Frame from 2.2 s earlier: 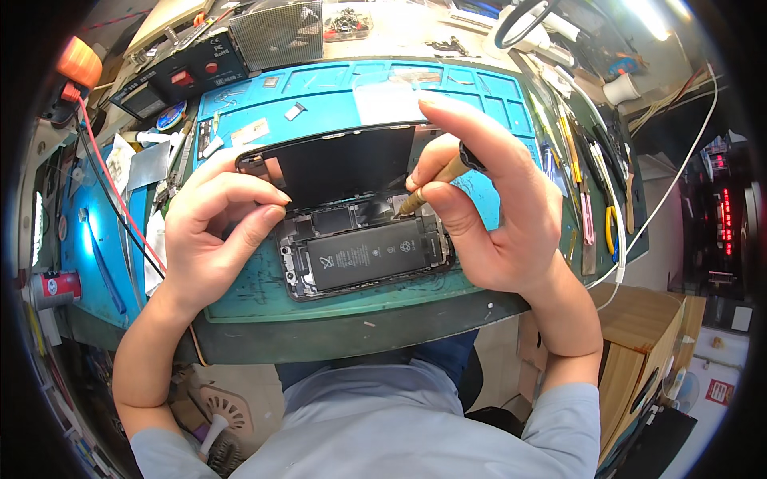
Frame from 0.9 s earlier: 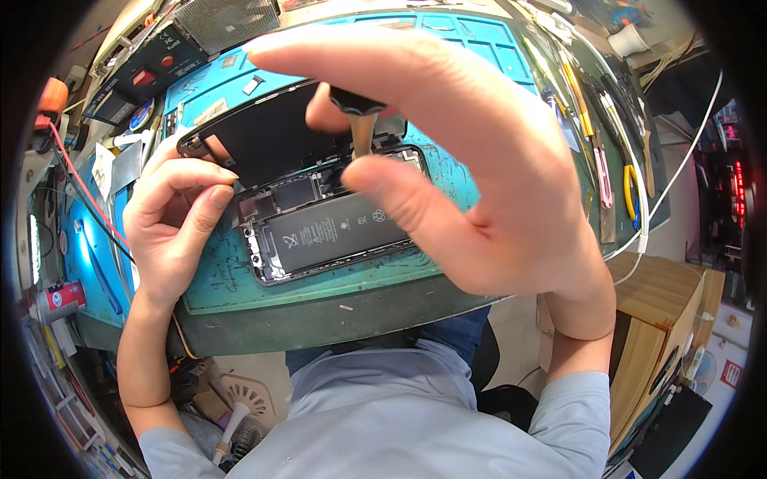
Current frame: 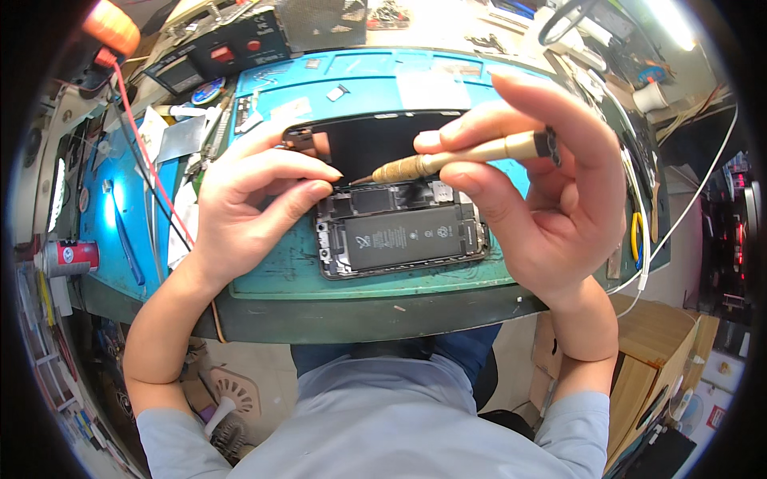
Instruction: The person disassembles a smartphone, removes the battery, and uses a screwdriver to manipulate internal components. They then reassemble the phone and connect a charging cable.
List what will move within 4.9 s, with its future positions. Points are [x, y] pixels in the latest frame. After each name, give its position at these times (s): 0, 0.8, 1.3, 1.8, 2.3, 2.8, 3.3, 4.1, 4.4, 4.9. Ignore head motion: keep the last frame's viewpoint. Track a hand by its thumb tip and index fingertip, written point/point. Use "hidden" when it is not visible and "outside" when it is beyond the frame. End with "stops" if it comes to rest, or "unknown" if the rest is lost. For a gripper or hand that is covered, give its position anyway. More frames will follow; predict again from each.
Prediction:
smartphone with hinged black screen: [378, 146] [386, 151] [381, 152] [381, 150] [370, 146] [366, 147] [363, 138] [359, 139] [361, 140] [372, 142]
gold screwdriver: [461, 157] [468, 173] [453, 180] [441, 203] [453, 186] [413, 189] [409, 187] [409, 200] [410, 196] [424, 174]
left hand: [319, 191]/[330, 174] [317, 190]/[325, 176] [315, 189]/[325, 176] [318, 192]/[327, 177] [310, 183]/[321, 166] [277, 157]/[291, 143] [277, 153]/[288, 134] [284, 160]/[294, 142] [294, 164]/[307, 148] [311, 173]/[323, 158]
right hand: [448, 175]/[494, 53] [449, 181]/[458, 89] [436, 185]/[425, 119] [430, 204]/[417, 166] [416, 209]/[405, 158] [406, 185]/[375, 118] [416, 157]/[372, 65] [409, 192]/[364, 73] [415, 180]/[372, 79] [435, 175]/[385, 83]

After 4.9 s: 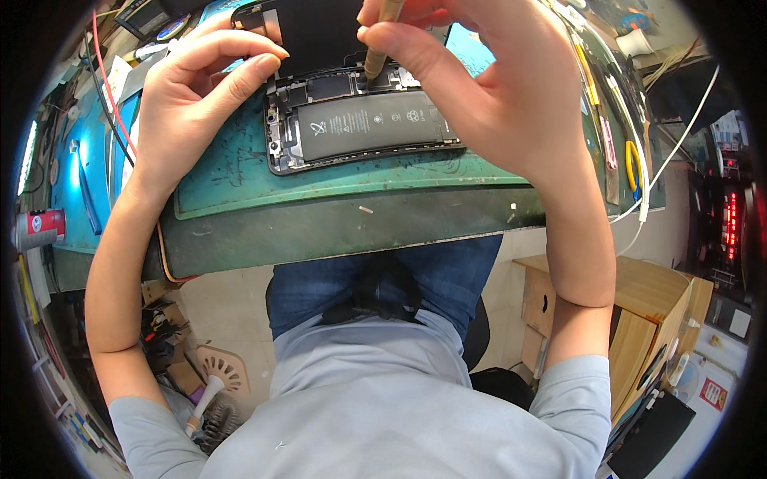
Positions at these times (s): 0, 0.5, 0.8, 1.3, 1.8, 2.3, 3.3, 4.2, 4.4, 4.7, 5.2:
smartphone with hinged black screen: [330, 36] [333, 26] [323, 29] [343, 69] [342, 74] [343, 68] [352, 69] [351, 48] stops
gold screwdriver: [381, 36] [400, 9] [378, 15] [468, 69] [462, 91] [457, 85] [556, 46] stops
left hand: [264, 71]/[277, 57] [277, 80]/[289, 64] [281, 78]/[289, 64] [277, 128]/[278, 115] [289, 62]/[290, 50] [284, 40]/[303, 37] [258, 88]/[279, 54] [263, 65]/[280, 48] [260, 65]/[276, 48] stops
right hand: [391, 28]/outside [393, 18]/outside [382, 11]/outside [421, 52]/[416, 32] [423, 72]/[421, 48] [422, 68]/[422, 46] [582, 112]/[585, 100] [453, 145]/[449, 125] [453, 146]/[446, 125] [454, 143]/[445, 123] [492, 157]/[476, 127]

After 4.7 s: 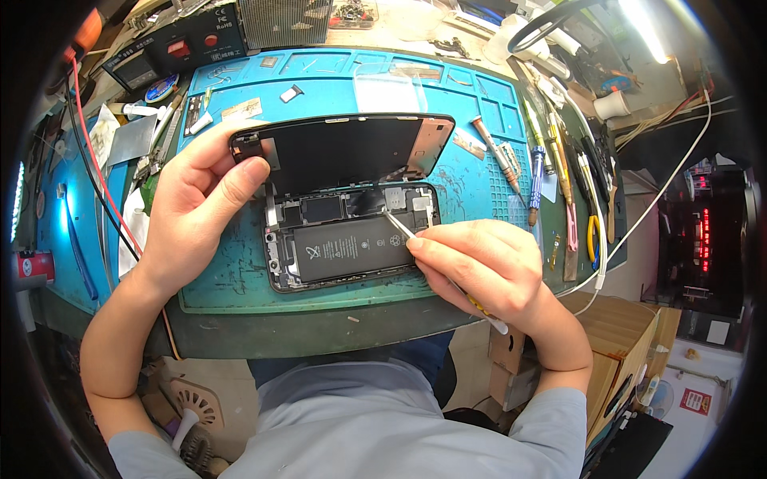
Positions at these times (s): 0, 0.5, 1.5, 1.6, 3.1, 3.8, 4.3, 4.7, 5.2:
metal tweezers with yellow grip: [443, 271] [455, 263] [512, 228] [512, 228] hidden hidden hidden hidden hidden
blue screwdriver: [536, 182] [536, 182] [611, 180] [609, 180] [460, 180] [456, 193] [463, 195] [458, 193] [452, 194]
small metal bracket: hidden [416, 210] [458, 162] [458, 162] hidden hidden hidden hidden hidden
left hand: [256, 170]/[269, 145] [254, 166]/[265, 141] [251, 176]/[262, 140] [252, 176]/[264, 136] [256, 176]/[263, 120] [257, 174]/[265, 121] [260, 173]/[266, 117] stops
right hand: [429, 252]/[424, 245] [462, 264]/[450, 246] [586, 168]/[591, 137] [590, 169]/[601, 130] [423, 217]/[464, 90] [414, 223]/[441, 105] [419, 220]/[450, 95] [415, 218]/[447, 99] [412, 229]/[421, 115]

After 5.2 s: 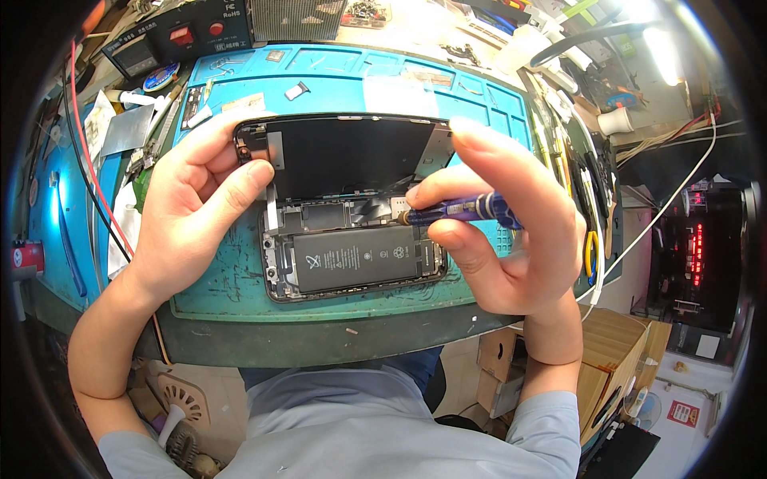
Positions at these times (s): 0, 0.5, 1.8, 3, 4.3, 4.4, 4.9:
blue screwdriver: [465, 210] [449, 206] [454, 213] [464, 220] [459, 191] [452, 196] [458, 199]
left hand: [261, 173]/[271, 111] [262, 174]/[272, 111] [263, 175]/[274, 113] [263, 176]/[277, 128] [259, 176]/[273, 120] [256, 176]/[267, 116] [253, 175]/[263, 116]
right hand: [422, 243]/[444, 126] [412, 230]/[421, 137] [431, 229]/[436, 129] [434, 235]/[480, 117] [418, 235]/[428, 93] [416, 228]/[424, 90] [403, 246]/[411, 108]

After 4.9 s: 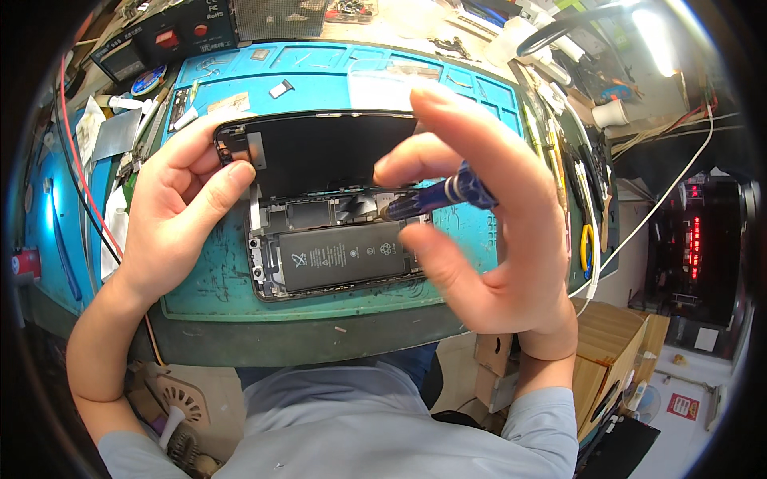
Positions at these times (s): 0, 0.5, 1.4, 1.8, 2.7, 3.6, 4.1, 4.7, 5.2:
smartphone with hinged black screen: [330, 153] [329, 158] [320, 161] [320, 160] [312, 163] stops
blue screwdriver: [441, 194] [565, 143] hidden hidden [591, 214] [568, 197] [517, 192] [569, 189] [513, 194]
left hand: [239, 174]/[249, 115] [234, 181]/[245, 133] [226, 186]/[238, 141] [227, 185]/[239, 139] [219, 185]/[227, 138] [214, 183]/[221, 137] [215, 185]/[221, 138] [216, 185]/[222, 139] [223, 186]/[231, 140]
right hand: [387, 243]/[389, 101] [525, 151]/[582, 95] [484, 230]/[458, 181] [482, 261]/[459, 200] [584, 219]/[613, 182] [530, 198]/[571, 133] [514, 216]/[514, 169] [551, 210]/[558, 158] [513, 212]/[514, 171]

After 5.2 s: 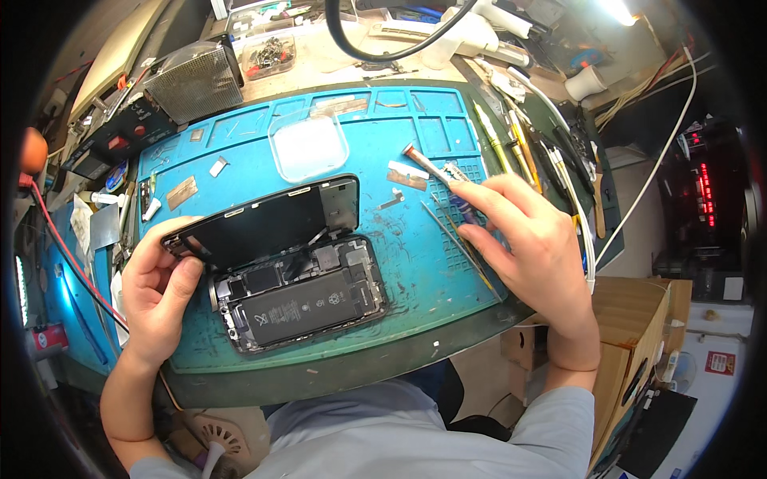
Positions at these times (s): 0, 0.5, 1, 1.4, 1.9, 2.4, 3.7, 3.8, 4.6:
smartphone with hinged black screen: [266, 225] [270, 222] [271, 224] [274, 223] [274, 227] [274, 225] [289, 244] [278, 251] [296, 287]
blue screwdriver: [467, 211] [469, 238] stops
silver and copper screwdriver: [431, 168] [442, 171] [510, 144] [469, 215] [416, 223] [413, 230] [509, 158] [500, 150] [459, 167]
left hand: [194, 262]/[193, 219] [195, 258]/[195, 217] [198, 258]/[200, 218] [199, 258]/[202, 218] [201, 260]/[202, 219] [199, 258]/[200, 217] [197, 279]/[214, 242] [199, 292]/[223, 253] [244, 343]/[261, 309]
right hand: [476, 227]/[464, 186] [488, 188]/[482, 163] [517, 184]/[515, 157] [444, 230]/[494, 126] [393, 239]/[400, 149] [387, 249]/[376, 173] [488, 139]/[516, 75] [489, 141]/[514, 97] [464, 153]/[461, 119]

